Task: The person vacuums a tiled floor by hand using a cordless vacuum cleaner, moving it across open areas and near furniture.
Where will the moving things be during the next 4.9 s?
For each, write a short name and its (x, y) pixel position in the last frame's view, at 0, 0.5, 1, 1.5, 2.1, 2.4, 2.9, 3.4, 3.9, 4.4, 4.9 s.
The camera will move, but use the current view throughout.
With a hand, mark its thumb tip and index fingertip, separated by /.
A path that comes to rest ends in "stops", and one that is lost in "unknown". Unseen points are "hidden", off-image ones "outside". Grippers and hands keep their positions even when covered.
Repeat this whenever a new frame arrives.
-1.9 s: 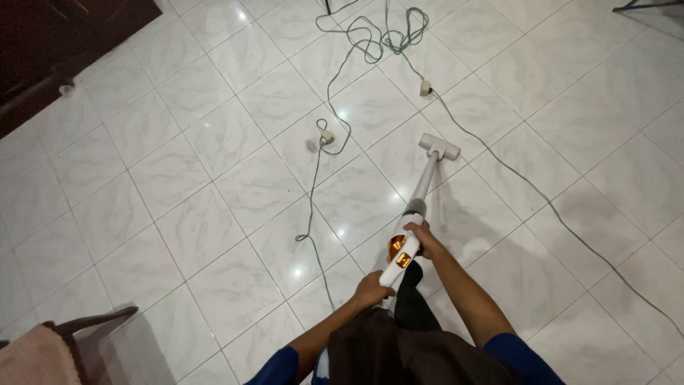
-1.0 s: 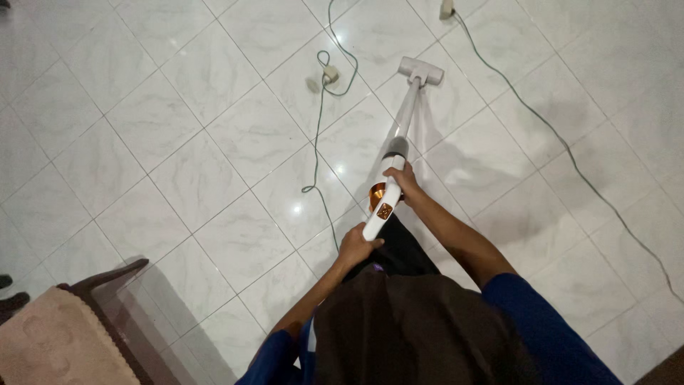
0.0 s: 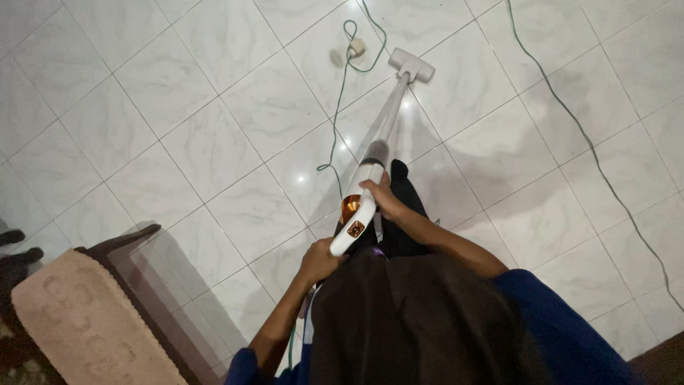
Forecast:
white cordless stick vacuum cleaner: (374, 159) (375, 110) outside (407, 43) (393, 105) (422, 42) outside (381, 94) (407, 91) (504, 9) (465, 73)
left hand: (347, 257)/(344, 244) (369, 205)/(362, 200) (406, 59)/(403, 62) (392, 139)/(389, 135) (353, 196)/(353, 190) (393, 132)/(388, 130) (430, 67)/(421, 69) (329, 175)/(333, 168) (339, 166)/(341, 162) (464, 96)/(457, 99) (382, 130)/(385, 125)
right hand: (362, 182)/(379, 168) (367, 134)/(380, 122) outside (401, 70)/(415, 65) (378, 123)/(391, 116) (409, 63)/(419, 59) outside (369, 110)/(378, 106) (386, 108)/(397, 107) (486, 34)/(491, 34) (440, 90)/(449, 92)

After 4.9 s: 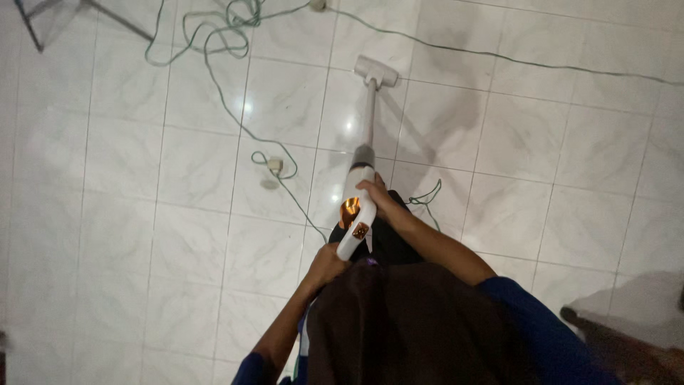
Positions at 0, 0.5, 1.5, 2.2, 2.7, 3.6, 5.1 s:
white cordless stick vacuum cleaner: (362, 163) (428, 167) (524, 140) (595, 144) (643, 124) outside outside
left hand: (349, 263)/(347, 253) (374, 246)/(373, 237) (436, 163)/(434, 164) (517, 177)/(514, 172) (567, 161)/(560, 161) (629, 140)/(617, 141) (661, 169)/(648, 164)
right hand: (358, 185)/(365, 171) (410, 181)/(418, 173) (495, 141)/(496, 146) (578, 152)/(567, 154) (619, 129)/(609, 135) outside outside

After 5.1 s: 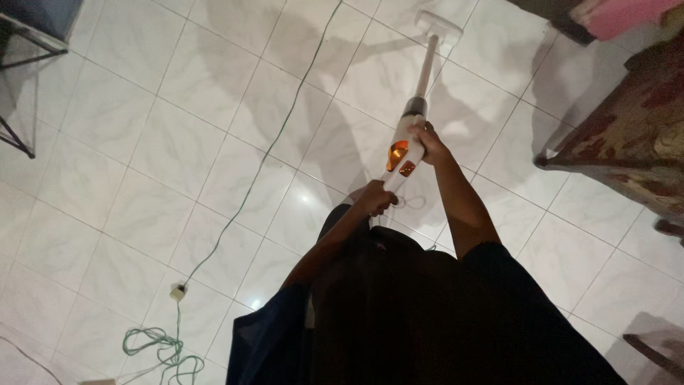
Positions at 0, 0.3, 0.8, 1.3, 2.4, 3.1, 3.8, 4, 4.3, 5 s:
white cordless stick vacuum cleaner: (414, 112) (389, 140) (412, 131) (445, 127) (553, 88) (423, 191) (377, 108) (369, 94) (386, 123) (384, 302)
left hand: (396, 200)/(390, 199) (345, 227)/(343, 226) (367, 208)/(360, 213) (387, 199)/(383, 198) (502, 160)/(493, 163) (416, 300)/(406, 297) (421, 170)/(414, 174) (410, 155)/(403, 160) (405, 180)/(401, 179) (468, 331)/(461, 334)
right hand: (410, 128)/(411, 121) (380, 157)/(390, 150) (401, 143)/(406, 136) (437, 141)/(433, 135) (538, 95)/(531, 94) (402, 201)/(397, 199) (382, 123)/(371, 108) (371, 97)/(371, 96) (379, 131)/(381, 133) (388, 316)/(387, 300)

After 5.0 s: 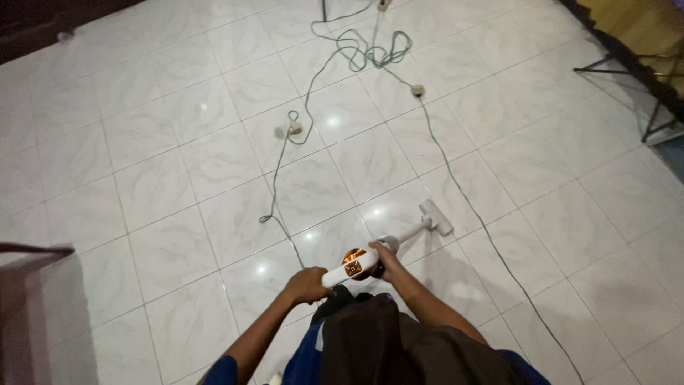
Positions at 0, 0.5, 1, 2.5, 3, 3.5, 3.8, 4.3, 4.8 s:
white cordless stick vacuum cleaner: (386, 246) (387, 219) (378, 324) (396, 276) (389, 296) (422, 186) (421, 183) (394, 265) (379, 303)
left hand: (331, 297)/(325, 288) (382, 296)/(378, 294) outside (365, 373)/(362, 369) outside (421, 260)/(415, 259) (422, 258)/(416, 257) (391, 358)/(385, 357) outside
right hand: (367, 240)/(365, 245) (386, 231)/(390, 227) (360, 347)/(375, 330) (382, 296)/(394, 284) (378, 322)/(390, 305) (419, 201)/(419, 197) (418, 202)/(419, 194) (387, 288)/(393, 273) (375, 325)/(379, 308)

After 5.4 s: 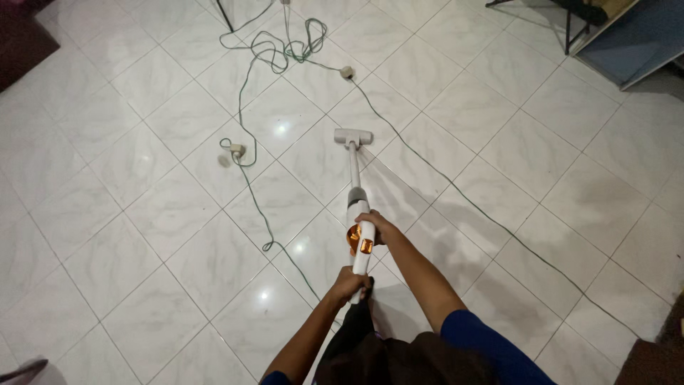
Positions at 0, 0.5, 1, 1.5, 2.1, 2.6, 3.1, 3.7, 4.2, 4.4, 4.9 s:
white cordless stick vacuum cleaner: (357, 200) (381, 198) (450, 154) (492, 98) (484, 98) (530, 23) (523, 14) outside outside (525, 3) (513, 4)
left hand: (368, 284)/(366, 283) (366, 287)/(367, 284) (433, 224)/(430, 221) (477, 156)/(469, 156) (454, 155)/(449, 150) (510, 74)/(502, 74) (499, 59)/(492, 62) (556, 11)/(550, 17) (530, 25)/(524, 30) (503, 43)/(497, 47) (494, 52)/(487, 56)
right hand: (356, 219)/(363, 214) (383, 224)/(385, 218) (447, 172)/(445, 169) (490, 109)/(487, 118) (462, 120)/(463, 115) (522, 38)/(522, 41) (504, 30)/(509, 33) outside (527, 11)/(532, 12) (501, 25)/(504, 31) (497, 19)/(493, 22)

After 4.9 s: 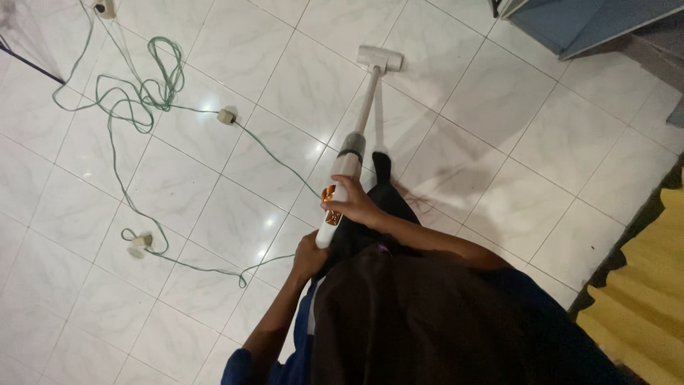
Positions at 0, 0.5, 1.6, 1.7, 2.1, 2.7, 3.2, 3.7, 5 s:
white cordless stick vacuum cleaner: (352, 150) (366, 74) (316, 161) (322, 131) (321, 63) (287, 188) (284, 195) (284, 73) (361, 99)
left hand: (330, 247)/(328, 238) (364, 164)/(358, 160) (323, 259)/(321, 251) (334, 224)/(331, 220) (335, 151)/(333, 152) (313, 266)/(308, 259) (312, 271)/(312, 272) (322, 152)/(320, 152) (330, 191)/(330, 191)
right hand: (325, 206)/(333, 177) (352, 118)/(357, 98) (314, 186)/(322, 167) (320, 154)/(331, 137) (317, 82)/(331, 69) (283, 206)/(292, 190) (284, 218)/(294, 191) (288, 94)/(296, 79) (347, 126)/(365, 125)

